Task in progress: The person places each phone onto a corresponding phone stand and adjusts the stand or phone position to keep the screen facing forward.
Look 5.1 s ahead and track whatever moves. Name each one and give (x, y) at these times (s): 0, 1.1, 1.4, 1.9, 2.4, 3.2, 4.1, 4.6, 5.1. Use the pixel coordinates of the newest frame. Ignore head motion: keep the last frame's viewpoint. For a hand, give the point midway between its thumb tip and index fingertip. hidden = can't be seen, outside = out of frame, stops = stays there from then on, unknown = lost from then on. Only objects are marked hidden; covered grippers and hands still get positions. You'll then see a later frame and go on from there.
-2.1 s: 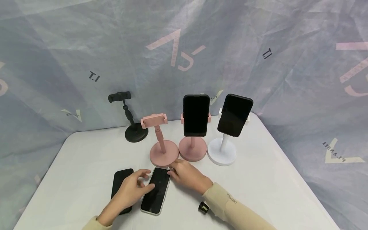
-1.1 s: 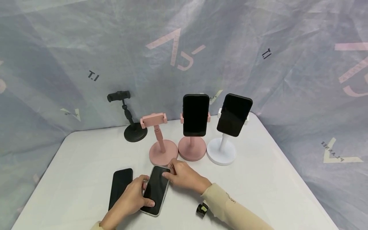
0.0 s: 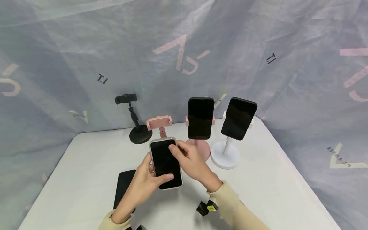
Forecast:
phone in a clear case: (166, 164) (174, 138) (169, 133) (161, 129) (156, 128) (163, 121) stops
left hand: (169, 163) (177, 142) (171, 138) (163, 134) (159, 133) (161, 133) (150, 126) stops
right hand: (174, 153) (183, 138) (176, 138) (171, 140) (166, 142) (171, 135) (169, 137) stops

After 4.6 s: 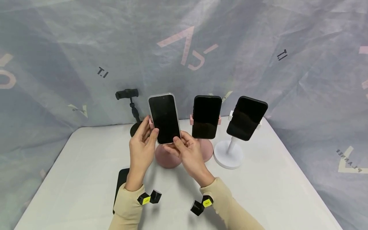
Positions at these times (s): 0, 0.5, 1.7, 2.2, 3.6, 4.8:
right hand: (172, 136) (172, 138) (168, 139) (176, 124) (173, 127) (177, 129)

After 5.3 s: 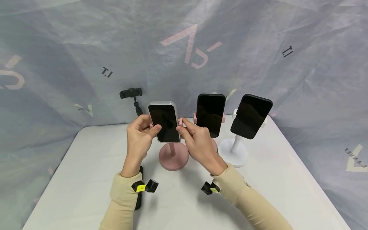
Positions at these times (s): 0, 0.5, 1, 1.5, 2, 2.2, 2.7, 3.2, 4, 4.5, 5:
left hand: (159, 123) (160, 123) (161, 123) (161, 121) (162, 126) (164, 129) (168, 140) (163, 144) (138, 115) (135, 102) (137, 102)
right hand: (179, 123) (180, 122) (180, 121) (180, 121) (181, 124) (181, 129) (178, 139) (170, 153) (142, 152) (143, 143) (147, 143)

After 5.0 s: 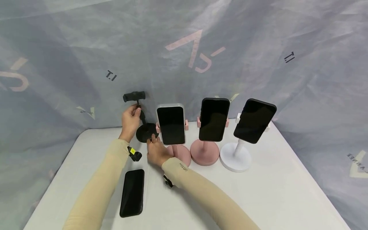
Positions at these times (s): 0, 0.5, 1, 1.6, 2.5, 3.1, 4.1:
black phone stand: (142, 117) (142, 117) (142, 118) (140, 125) (138, 138) (139, 143) (139, 149)
left hand: (140, 105) (140, 107) (140, 109) (139, 116) (136, 128) (136, 134) (137, 141)
right hand: (148, 146) (149, 145) (149, 147) (153, 145) (151, 159) (153, 165) (156, 169)

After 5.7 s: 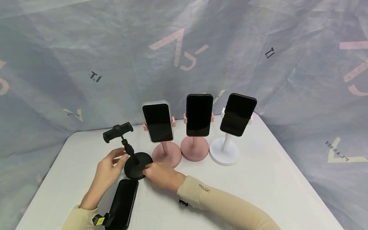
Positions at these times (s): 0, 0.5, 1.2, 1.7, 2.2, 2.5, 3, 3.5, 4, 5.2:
black phone: (122, 204) (122, 204) (123, 203) (120, 205) (121, 205) (127, 198) (135, 180) (132, 165) (132, 153) (120, 136)
left hand: (126, 152) (126, 174) (128, 181) (126, 178) (125, 177) (126, 169) (128, 155) (126, 150) (133, 153) (122, 144)
right hand: (149, 175) (139, 199) (126, 226) (126, 226) (134, 218) (141, 206) (143, 190) (143, 175) (144, 165) (138, 148)

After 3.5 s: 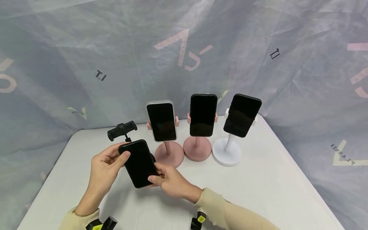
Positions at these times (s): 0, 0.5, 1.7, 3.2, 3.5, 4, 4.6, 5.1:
black phone: (139, 164) (139, 151) (128, 136) (123, 130) (120, 130) (119, 131) stops
left hand: (129, 149) (137, 152) (126, 142) (115, 133) stops
right hand: (146, 174) (147, 164) (141, 147) (136, 140) (135, 138) (135, 137) (132, 130) (132, 134)

